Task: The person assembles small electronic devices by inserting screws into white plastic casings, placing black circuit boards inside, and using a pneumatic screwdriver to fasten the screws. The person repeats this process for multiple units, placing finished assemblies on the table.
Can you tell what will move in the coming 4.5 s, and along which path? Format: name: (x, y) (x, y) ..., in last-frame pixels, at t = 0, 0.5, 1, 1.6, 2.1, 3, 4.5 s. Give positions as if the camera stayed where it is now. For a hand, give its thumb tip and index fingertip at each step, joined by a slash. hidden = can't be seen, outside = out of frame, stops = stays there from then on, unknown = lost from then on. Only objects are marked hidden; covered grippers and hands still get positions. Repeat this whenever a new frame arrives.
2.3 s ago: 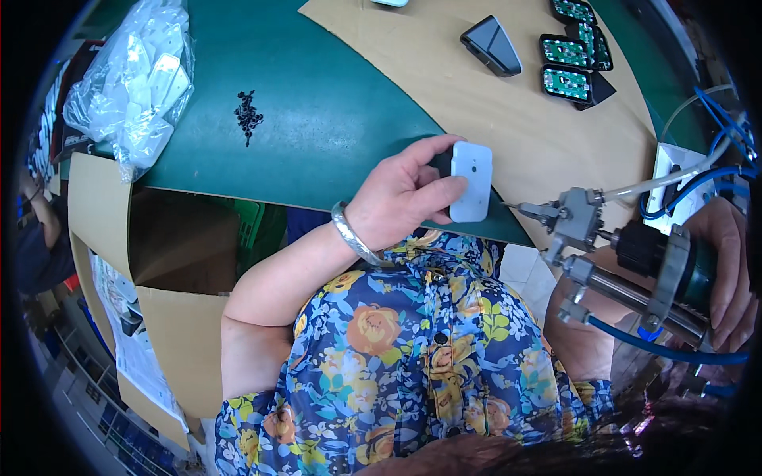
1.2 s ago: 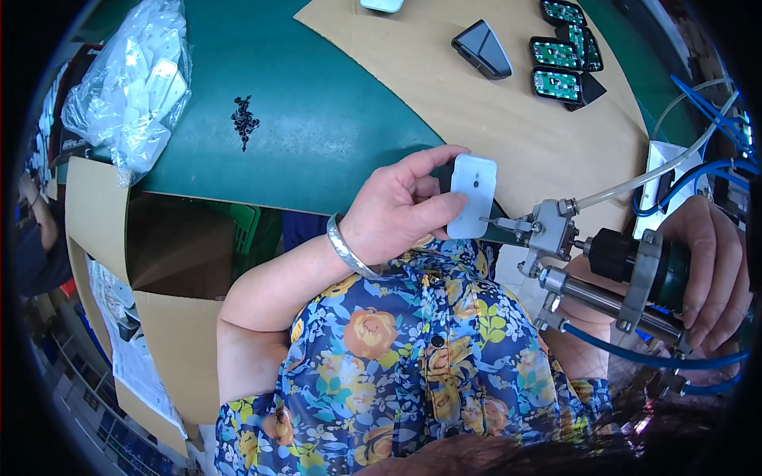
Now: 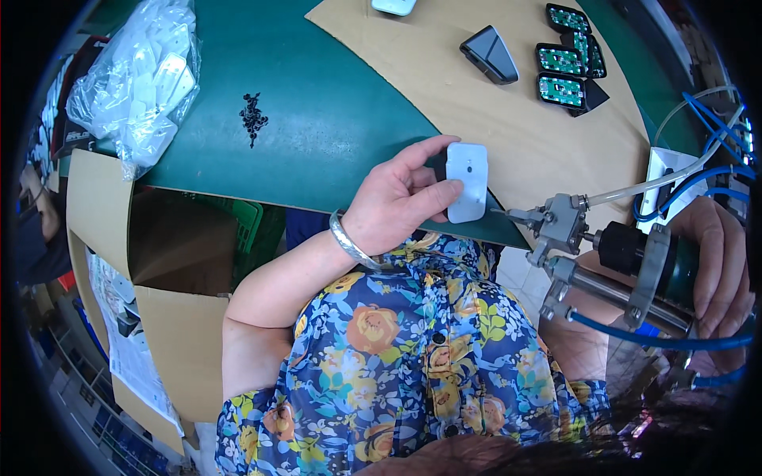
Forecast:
black device with white base plate: (466, 182) (478, 182) (489, 181) (482, 186) (439, 81) (455, 60) hidden
pneumatic screwdriver: (629, 251) (645, 238) (636, 251) (617, 247) (657, 253) (676, 260) (698, 218)

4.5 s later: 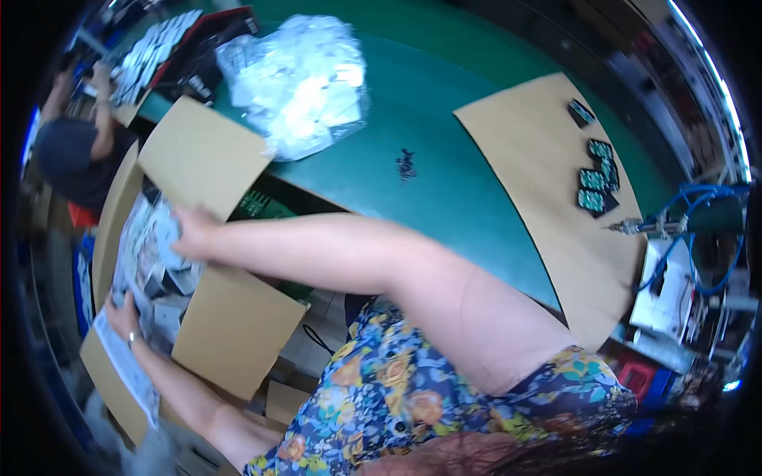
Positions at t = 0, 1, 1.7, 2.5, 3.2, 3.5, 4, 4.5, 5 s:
white plastic base plate: hidden hidden hidden (356, 133) (394, 146) (460, 209) (440, 205) (449, 215) (457, 231)
small black plastic button: hidden hidden hidden (434, 203) (471, 222) (500, 238) (487, 240) stops
left hand: (130, 285)/(112, 284) (380, 164)/(375, 162) (391, 137)/(393, 120) (353, 144)/(355, 132) (369, 160)/(391, 125) (452, 220)/(452, 191) (438, 213)/(442, 187) (434, 216)/(452, 189) (459, 209)/(465, 206)
right hand: (186, 241)/(188, 204) (429, 185)/(428, 184) (423, 180)/(420, 174) (442, 193)/(438, 204) (480, 218)/(470, 217) (504, 239)/(499, 233) (491, 240)/(490, 235) (483, 239)/(482, 235) (489, 245)/(493, 238)

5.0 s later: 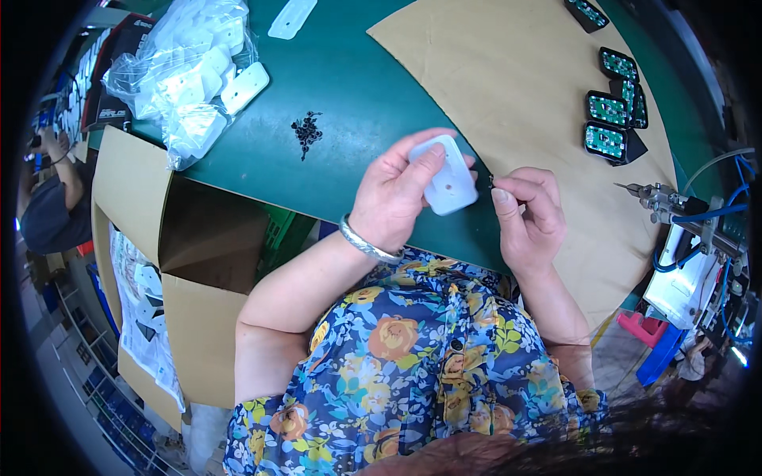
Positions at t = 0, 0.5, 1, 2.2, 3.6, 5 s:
pneumatic screwdriver: (700, 212) (700, 212) (700, 212) (700, 212) (700, 212) (699, 237)
white plastic base plate: (443, 175) (472, 191) (472, 202) (545, 196) (527, 205) (495, 239)
small black plastic button: (491, 182) (482, 198) (477, 203) (554, 196) hidden hidden
black housing with green circuit board: (586, 13) (586, 13) (586, 13) (586, 13) (536, 215) (486, 225)
left hand: (439, 146)/(453, 136) (459, 180)/(468, 161) (470, 207)/(475, 175) (530, 199)/(536, 170) (509, 236)/(521, 170) (490, 241)/(502, 211)
right hand: (492, 190)/(496, 180) (486, 209)/(492, 201) (496, 220)/(494, 204) (603, 186)/(574, 179) (583, 192)/(510, 151) unknown

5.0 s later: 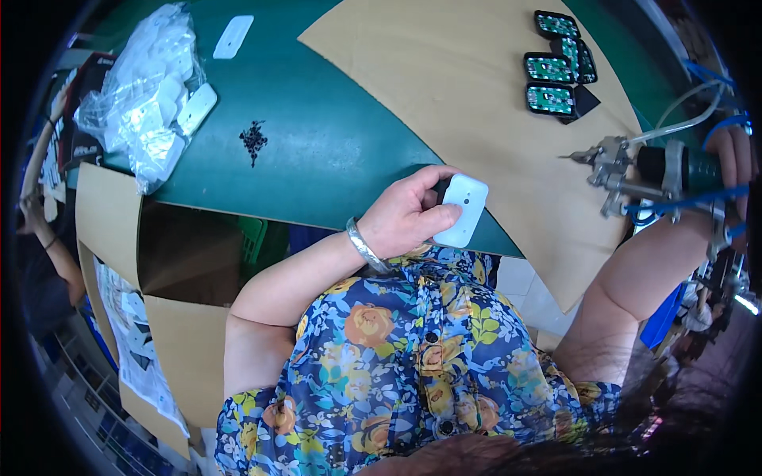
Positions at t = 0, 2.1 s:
white plastic base plate: (461, 211) (468, 188)
left hand: (455, 212)/(464, 182) (464, 189)/(461, 159)

